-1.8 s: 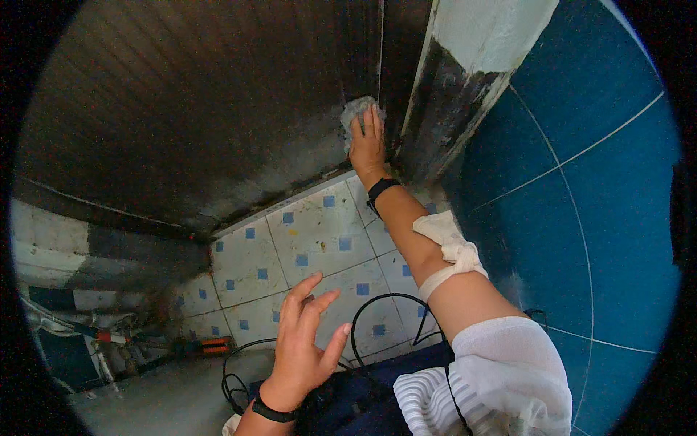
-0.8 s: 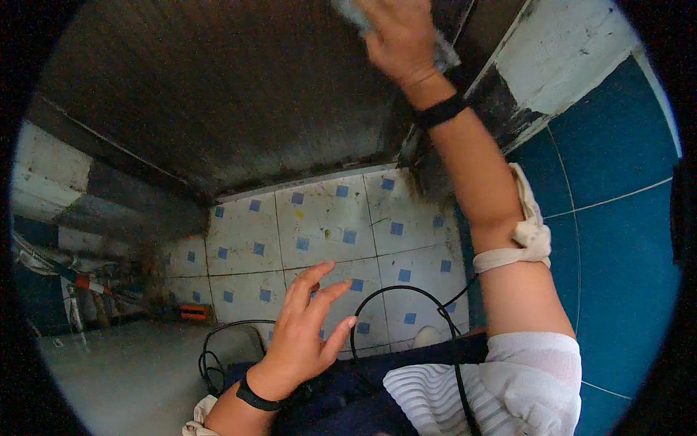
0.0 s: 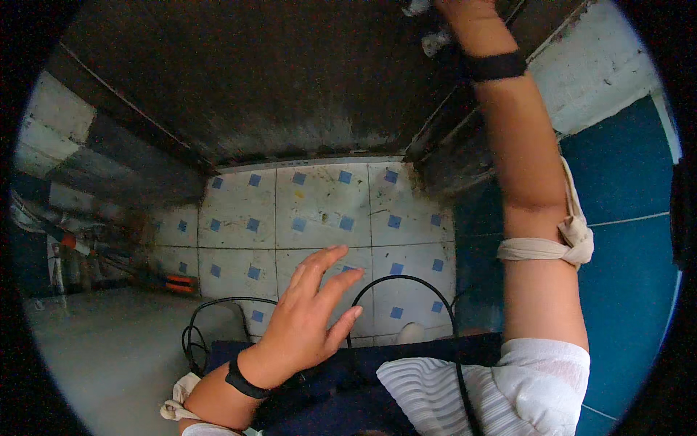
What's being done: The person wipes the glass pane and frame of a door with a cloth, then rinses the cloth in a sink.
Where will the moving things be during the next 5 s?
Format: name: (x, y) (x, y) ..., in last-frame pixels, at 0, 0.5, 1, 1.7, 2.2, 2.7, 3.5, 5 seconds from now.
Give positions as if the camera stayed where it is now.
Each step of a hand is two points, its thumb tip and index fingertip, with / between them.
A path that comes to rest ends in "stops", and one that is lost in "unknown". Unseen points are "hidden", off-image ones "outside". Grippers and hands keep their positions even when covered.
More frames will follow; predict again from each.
gray cleaning cloth: (431, 24) (370, 132) outside (145, 68) (153, 79) (207, 126) (255, 158) (188, 147)
left hand: (354, 310)/(357, 274) (359, 317)/(360, 280) (372, 309)/(374, 268) (296, 301)/(284, 267) (259, 329)/(233, 297) (271, 335)/(253, 303) (282, 342)/(267, 309) (296, 367)/(281, 344)
right hand: outside (362, 143)/(338, 138) unknown

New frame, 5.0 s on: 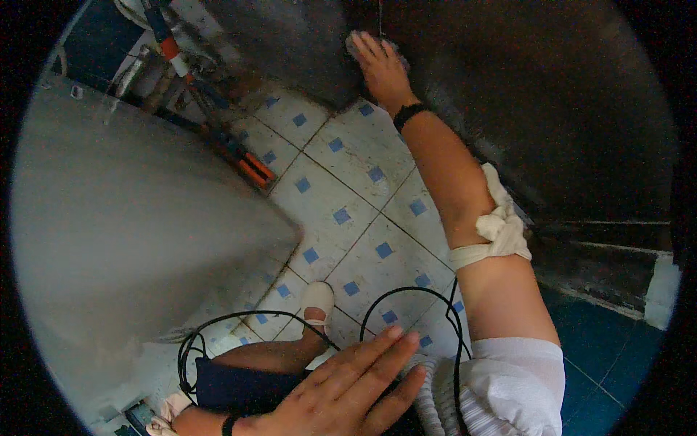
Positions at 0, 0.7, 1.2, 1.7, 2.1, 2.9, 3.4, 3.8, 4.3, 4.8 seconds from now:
gray cleaning cloth: (372, 49) (494, 47) (465, 139) (617, 52) (479, 102) (595, 128) (509, 174) (580, 186) (531, 187) (553, 193)
left hand: (401, 393)/(421, 370) (438, 393)/(469, 362) (423, 418)/(461, 387) (439, 426)/(485, 402) (422, 412)/(461, 382) (405, 423)/(449, 401) (410, 415)/(453, 389) (414, 420)/(459, 397) (430, 401)/(474, 373) (423, 409)/(469, 384)
right hand: (369, 62)/(355, 44) outside (465, 154)/(455, 135) unknown

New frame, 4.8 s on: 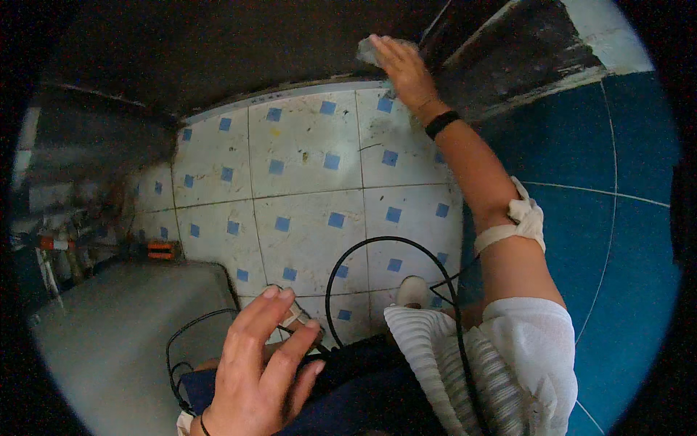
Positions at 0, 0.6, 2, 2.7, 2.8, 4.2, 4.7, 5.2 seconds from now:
gray cleaning cloth: (378, 51) (396, 60) (407, 101) (359, 91) (353, 89) hidden hidden hidden
left hand: (314, 368)/(315, 332) (314, 363)/(319, 326) (304, 344)/(310, 307) (323, 363)/(328, 327) (322, 362)/(325, 326) unknown
right hand: (390, 68)/(368, 51) (402, 75)/(395, 52) (381, 85)/(388, 81) (389, 83)/(375, 76) (383, 82)/(370, 77) unknown

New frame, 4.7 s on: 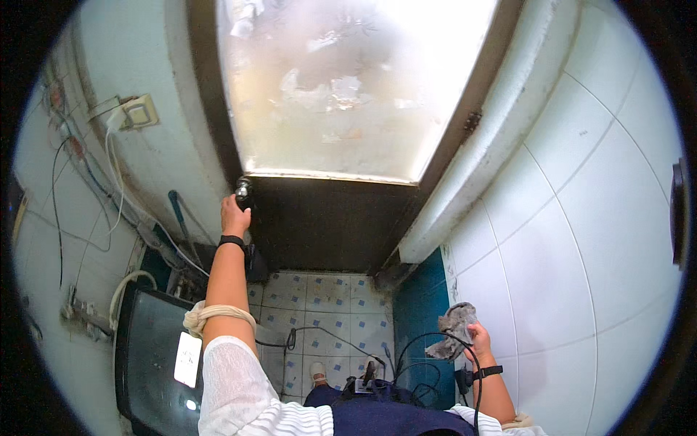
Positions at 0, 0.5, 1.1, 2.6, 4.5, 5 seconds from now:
gray cleaning cloth: (455, 329) (472, 371) (480, 360) (480, 398) outside outside
brown door with frosted glass pane: (343, 125) (356, 82) (348, 77) (368, 160) hidden hidden
left hand: (248, 208)/(234, 193) (251, 206)/(250, 189) (256, 193)/(256, 191) (307, 325)/(290, 314) unknown
right hand: (470, 326)/(463, 315) (486, 368)/(485, 370) (496, 363)/(492, 352) (495, 390)/(495, 395) outside outside

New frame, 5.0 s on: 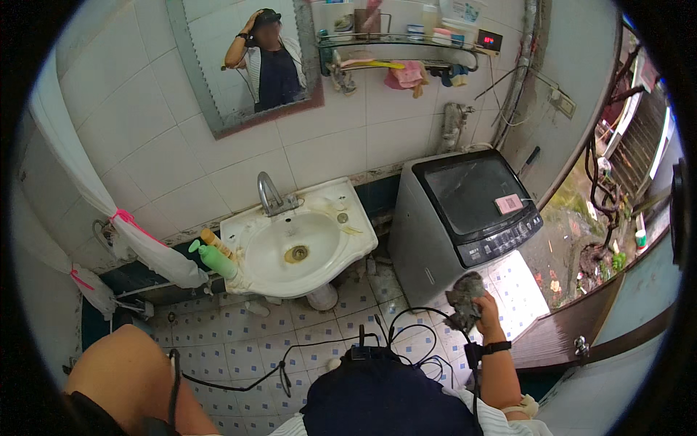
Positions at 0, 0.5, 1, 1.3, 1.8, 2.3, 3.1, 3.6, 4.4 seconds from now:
gray cleaning cloth: (464, 300) (327, 213) (278, 221) (278, 221) (278, 221) (278, 221) (278, 221) (278, 221) (289, 256)
right hand: (474, 301)/(469, 287) (344, 209)/(338, 208) (295, 218)/(299, 204) (297, 210)/(298, 195) (290, 217)/(284, 207) (273, 241)/(277, 251) (288, 247)/(291, 248) (303, 243)/(306, 244) (314, 275)/(312, 278)

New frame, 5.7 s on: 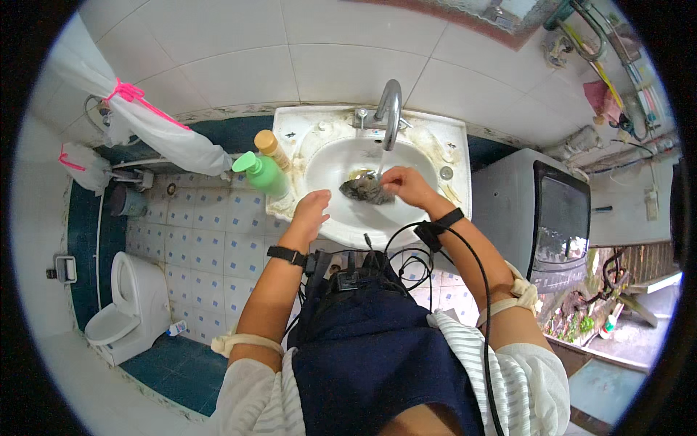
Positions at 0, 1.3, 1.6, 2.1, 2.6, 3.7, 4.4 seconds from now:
gray cleaning cloth: (367, 190) (367, 190) (367, 190) (363, 192) (385, 171) (375, 178) (387, 186)
left hand: (328, 192)/(328, 190) (347, 186)/(342, 178) (338, 195)/(333, 188) (323, 210)/(319, 203) (377, 186)/(370, 163) (370, 153)/(365, 158) (381, 183)/(389, 183)
right hand: (385, 187)/(383, 184) (407, 183)/(405, 180) (385, 198)/(381, 194) (377, 216)/(372, 210) (396, 154)/(396, 156) (379, 192)/(382, 185) (388, 175)/(394, 167)

